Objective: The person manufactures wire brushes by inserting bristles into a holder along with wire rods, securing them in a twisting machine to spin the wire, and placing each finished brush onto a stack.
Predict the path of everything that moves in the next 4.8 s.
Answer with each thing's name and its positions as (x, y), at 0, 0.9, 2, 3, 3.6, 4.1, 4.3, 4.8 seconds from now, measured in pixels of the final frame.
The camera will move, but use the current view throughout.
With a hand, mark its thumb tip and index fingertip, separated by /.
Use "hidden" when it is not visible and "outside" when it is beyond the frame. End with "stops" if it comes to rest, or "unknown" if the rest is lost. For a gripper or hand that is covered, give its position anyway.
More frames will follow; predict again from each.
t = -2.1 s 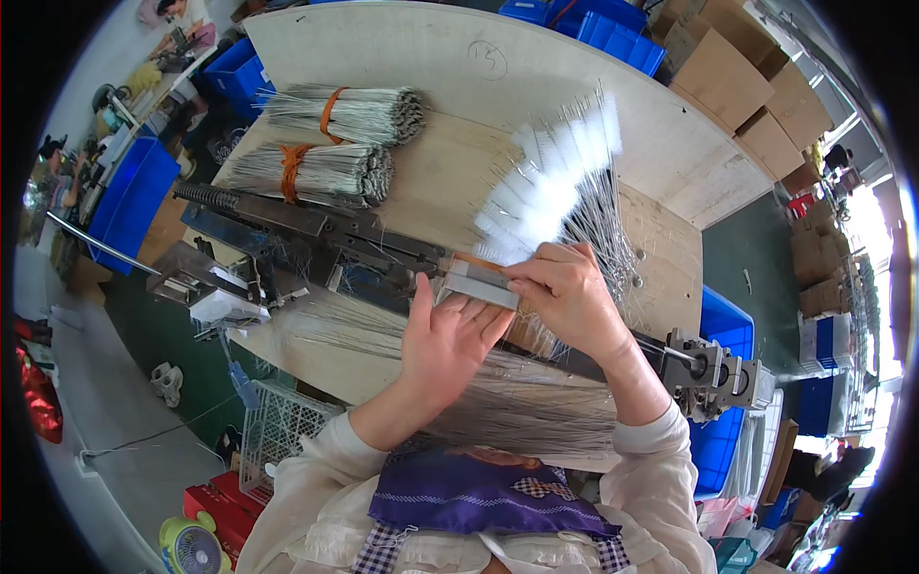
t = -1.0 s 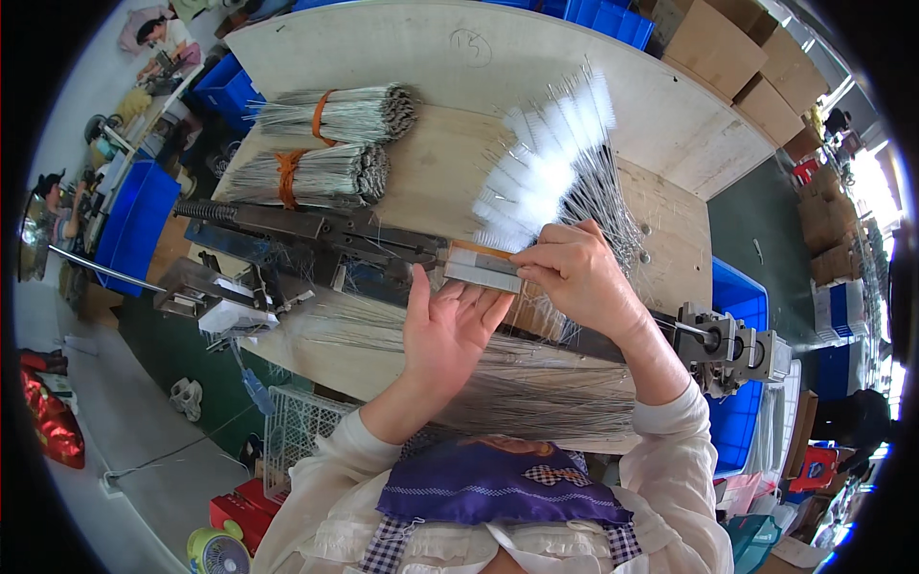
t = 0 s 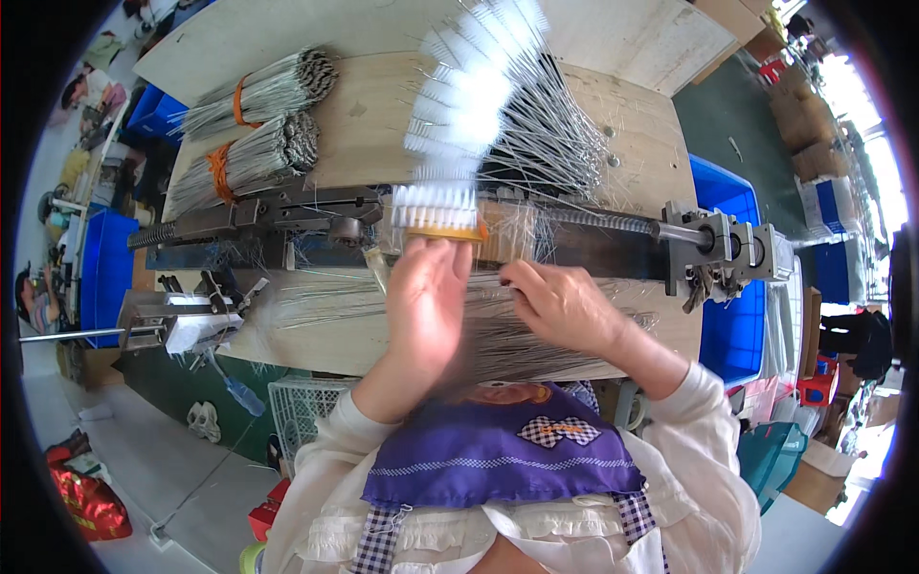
yellow bristle holder: (445, 232) (468, 237) (468, 237) (468, 237) (468, 237) (466, 233) (480, 236) (631, 179)
flat metal plate: hidden hidden (608, 231) (532, 264) (402, 221) (484, 219) (492, 227) (673, 191)
cream-handled clamp lever: (379, 270) (379, 270) (376, 268) (271, 280) (347, 260) (372, 284) stops
blue control handle: (246, 396) (211, 417) (248, 385) stops
wire brush with white bristles: (435, 207) (435, 207) (457, 208) (448, 177) hidden hidden hidden hidden
wire brush rod: hidden (538, 287) (456, 327) (508, 226) (573, 208) (628, 225) stops
bunch of white bristles: hidden hidden hidden hidden hidden hidden (259, 285) (613, 232)
left hand: (433, 242)/(444, 219) (229, 405)/(195, 409) (378, 300)/(399, 349) (482, 238)/(481, 231) (385, 270)/(401, 267) (247, 302)/(282, 300) (260, 291)/(277, 293) (593, 240)/(591, 265)
right hand: (514, 296)/(506, 276) (607, 284)/(610, 275) (621, 231)/(601, 203) (559, 239)/(552, 225) (422, 214)/(411, 201) (492, 230)/(484, 206) (506, 233)/(505, 217) (643, 174)/(645, 171)

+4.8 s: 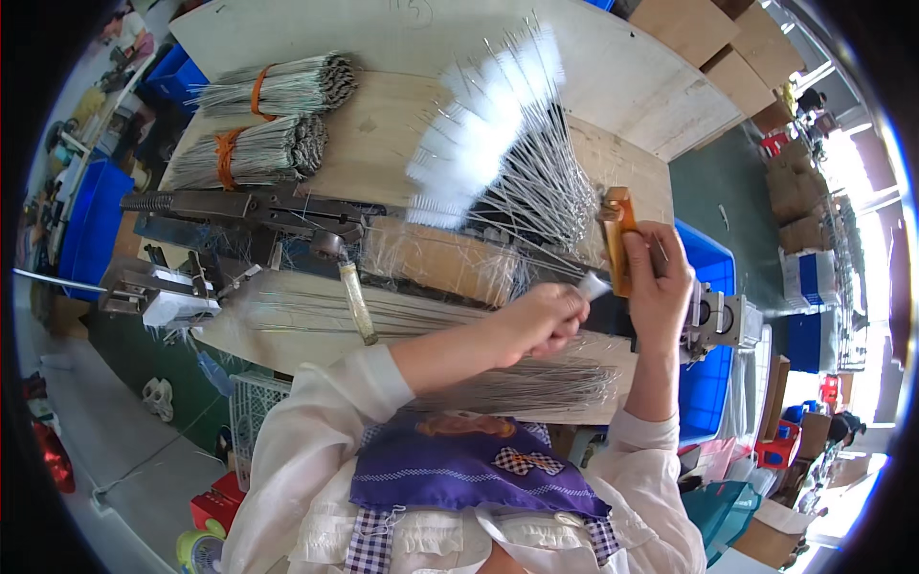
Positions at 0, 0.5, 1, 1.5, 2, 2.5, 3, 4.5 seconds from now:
yellow bristle holder: (619, 240) (445, 237) (430, 230) (422, 222) (427, 227) (421, 224) (428, 226) (469, 275)
flat metal plate: (656, 255) (587, 242) (504, 229) (420, 220) (429, 223) (418, 222) (459, 179) (736, 341)
blue control handle: (215, 373) (215, 373) (215, 373) (215, 373) (215, 373) (215, 373) (215, 373) (166, 392)
bunch of white bristles: (593, 286) (436, 234) (426, 240) (420, 239) (426, 240) (416, 239) (424, 235) (447, 244)
left hand: (573, 291)/(567, 314) (430, 242)/(448, 267) (371, 224)/(455, 222) (353, 235)/(434, 221) (357, 232)/(438, 226) (345, 239)/(422, 223) (341, 234)/(422, 219) (182, 393)/(146, 387)
right hand: (630, 237)/(633, 234) (491, 237)/(469, 213) (525, 221)/(525, 201) (452, 222)/(444, 211) (466, 241)/(451, 228) (447, 226)/(440, 216) (478, 222)/(464, 198) (702, 323)/(689, 328)

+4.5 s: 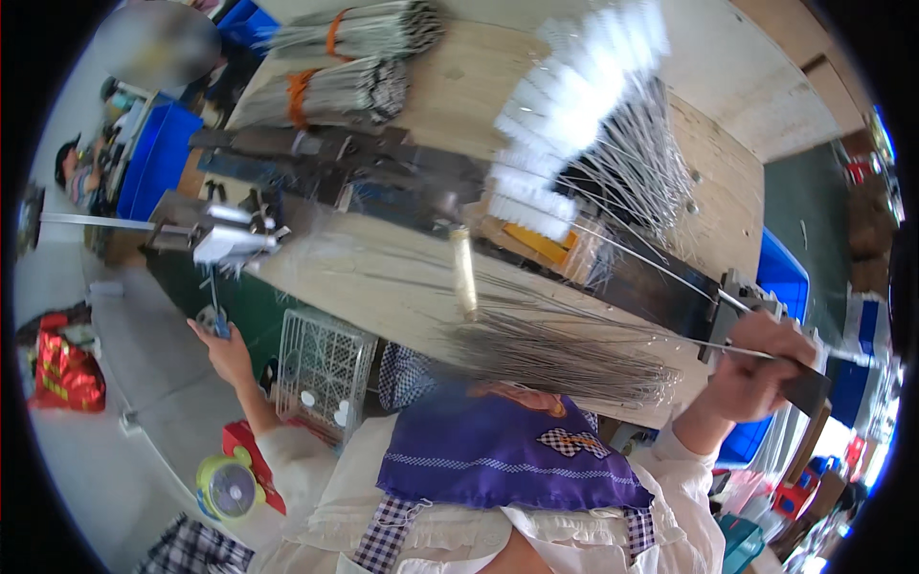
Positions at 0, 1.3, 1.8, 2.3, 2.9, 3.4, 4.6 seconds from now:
yellow bristle holder: (540, 241) (540, 241) (540, 241) (540, 241) (540, 241) hidden (634, 249)
flat metal plate: (806, 387) (674, 284) (624, 270) (559, 254) (467, 205) hidden (653, 260)
cream-handled clamp lever: (464, 273) (410, 229) (333, 223) (333, 223) (327, 222) (425, 254) (426, 253)
blue control handle: (214, 324) (268, 309) stops
wire brush rod: (632, 254) (629, 245) (630, 224) hidden hidden hidden hidden
bunch of white bristles: (531, 210) (551, 208) (537, 169) hidden hidden hidden hidden
wire brush rod: (675, 339) (336, 410) (633, 331) (608, 237) (654, 254) (678, 268) hidden
left hand: (231, 325)/(194, 318) (348, 228)/(359, 279) (567, 336)/(547, 333) (531, 220)/(536, 217) (339, 182)/(357, 220) (429, 230)/(428, 228) (289, 245)/(301, 244)
right hand: (779, 358)/(765, 358) (693, 299)/(683, 263) (730, 179)/(727, 173) (591, 254)/(591, 233) (477, 193)/(473, 180) (468, 199)/(465, 189) (667, 262)/(678, 249)

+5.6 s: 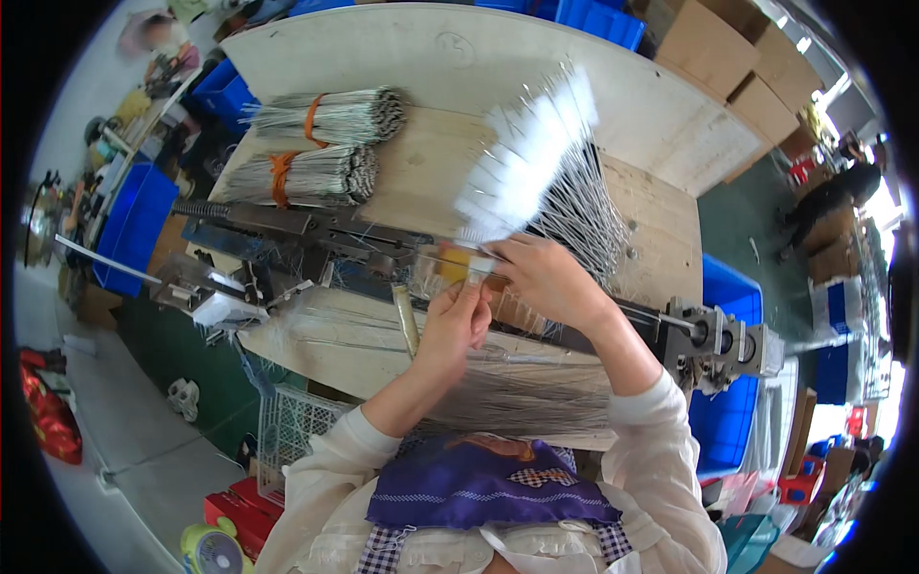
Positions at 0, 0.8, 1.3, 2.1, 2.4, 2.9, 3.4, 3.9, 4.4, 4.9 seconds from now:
yellow bristle holder: (462, 267) (464, 257) (462, 261) (466, 258) (466, 255) (465, 257) (457, 253) (466, 256) (458, 251) (511, 295)
flat metal plate: hidden (473, 273) (456, 256) (463, 253) (462, 226) (459, 252) (437, 277) (499, 210) hidden hidden
bunch of white bristles: (480, 267) (457, 265) (454, 272) (462, 269) (460, 261) (461, 269) (447, 261) (460, 263) (456, 258) (485, 270)
left hand: (474, 276)/(488, 300) (403, 255)/(477, 252) (408, 266)/(472, 258) (406, 256)/(476, 254) (394, 258)/(467, 252) (397, 257)/(464, 247) (398, 260)/(464, 250) (400, 260)/(463, 250) (421, 256)/(465, 247) (491, 330)/(508, 306)
right hand: (507, 272)/(495, 250) (512, 290)/(490, 261) (485, 261)/(479, 252) (491, 262)/(480, 251) (487, 241)/(479, 228) (485, 261)/(478, 250) (471, 277)/(462, 265) (507, 240)/(505, 216) (507, 292)/(500, 258) (512, 366)/(513, 357)

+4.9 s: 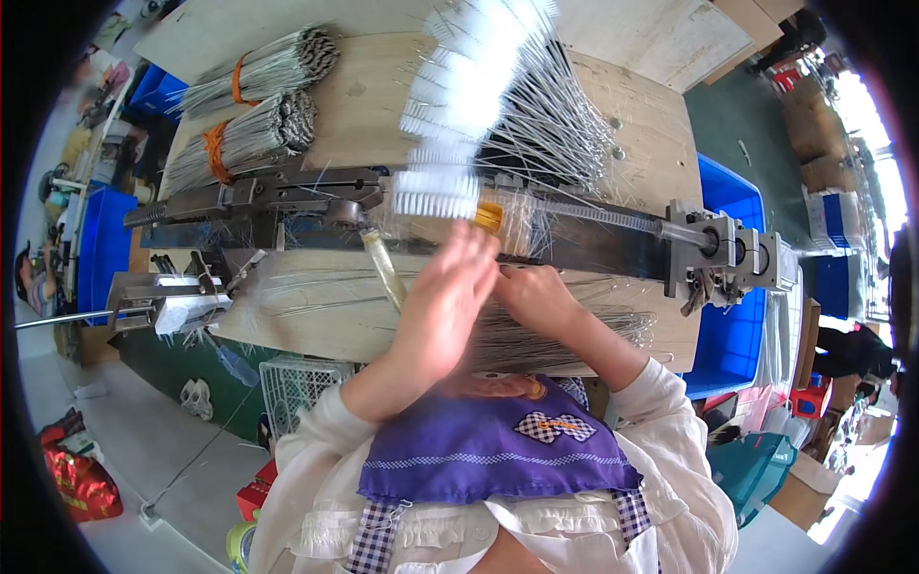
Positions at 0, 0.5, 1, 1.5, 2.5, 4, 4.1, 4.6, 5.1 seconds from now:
flat metal plate: hidden hidden (778, 265) (617, 204) (563, 250) (394, 207) (388, 217) (464, 293) (489, 216)
cream-handled clamp lever: (385, 270) (385, 270) (385, 270) (401, 266) hidden (320, 265) (268, 262) (361, 267) (361, 267)
blue control handle: (235, 366) (195, 397) (234, 366) stops
bunch of white bristles: (435, 194) (435, 194) (435, 194) (446, 194) (443, 215) hidden hidden hidden hidden
wire brush rod: hidden (547, 252) (659, 275) (640, 270) (283, 214) (596, 186) (574, 189) (606, 202) (606, 202)
left hand: (462, 262)/(479, 230) (210, 394)/(174, 391) (371, 359)/(284, 294) (434, 317)/(439, 341) (305, 313)/(315, 330) (313, 252)/(330, 267) (272, 239)/(286, 260) (278, 281)/(307, 287) (246, 277)/(262, 280)
right hand: (500, 295)/(499, 284) (598, 256)/(603, 238) (746, 232)/(736, 220) (629, 213)/(628, 202) (588, 249)/(571, 221) (406, 194)/(392, 179) (401, 196)/(390, 184) (453, 258)/(448, 230) (510, 215)/(512, 198)

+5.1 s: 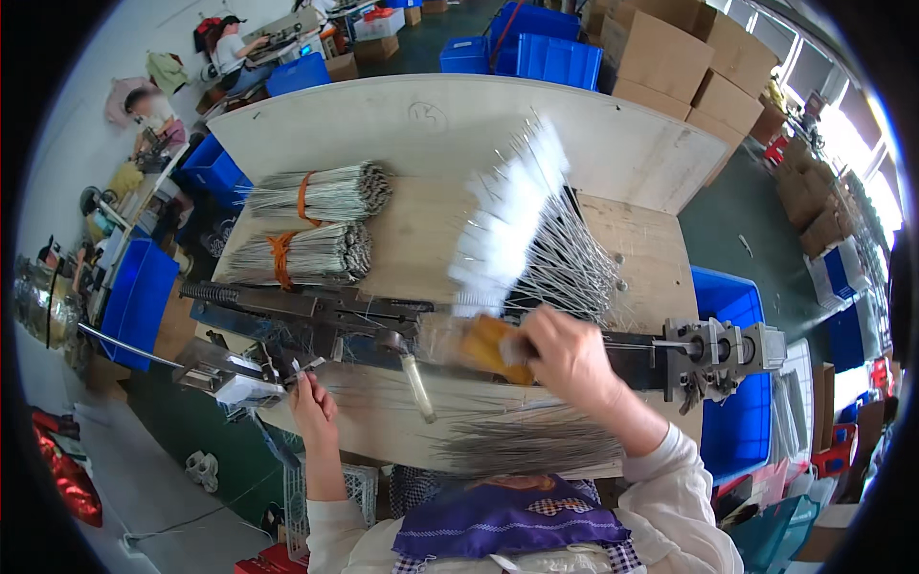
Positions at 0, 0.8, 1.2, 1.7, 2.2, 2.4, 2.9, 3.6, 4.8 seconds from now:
yellow bristle holder: (497, 349) (582, 331) (461, 325) (490, 324) (464, 325) (456, 323) stops
flat metal plate: (517, 349) hidden hidden hidden (462, 307) (450, 319) (439, 344) (459, 317) (466, 319)
bunch of white bristles: (297, 369) (505, 324) (470, 330) (477, 328) (461, 330) (455, 333) (455, 323) (462, 332) (450, 329)
left hand: (300, 373)/(314, 379) (506, 337)/(515, 354) (463, 338)/(477, 355) (437, 321)/(500, 315) (400, 334)/(475, 319) (395, 332)/(468, 316) (402, 331)/(473, 318) (401, 327)/(467, 312) (395, 327)/(460, 314)
right hand: (532, 348)/(535, 335) (586, 317)/(596, 316) (504, 336)/(486, 319) (533, 310)/(522, 305) (489, 319)/(478, 306) (479, 319)/(473, 310) (481, 337)/(459, 326) (484, 321)/(479, 313) (504, 348)/(485, 312)

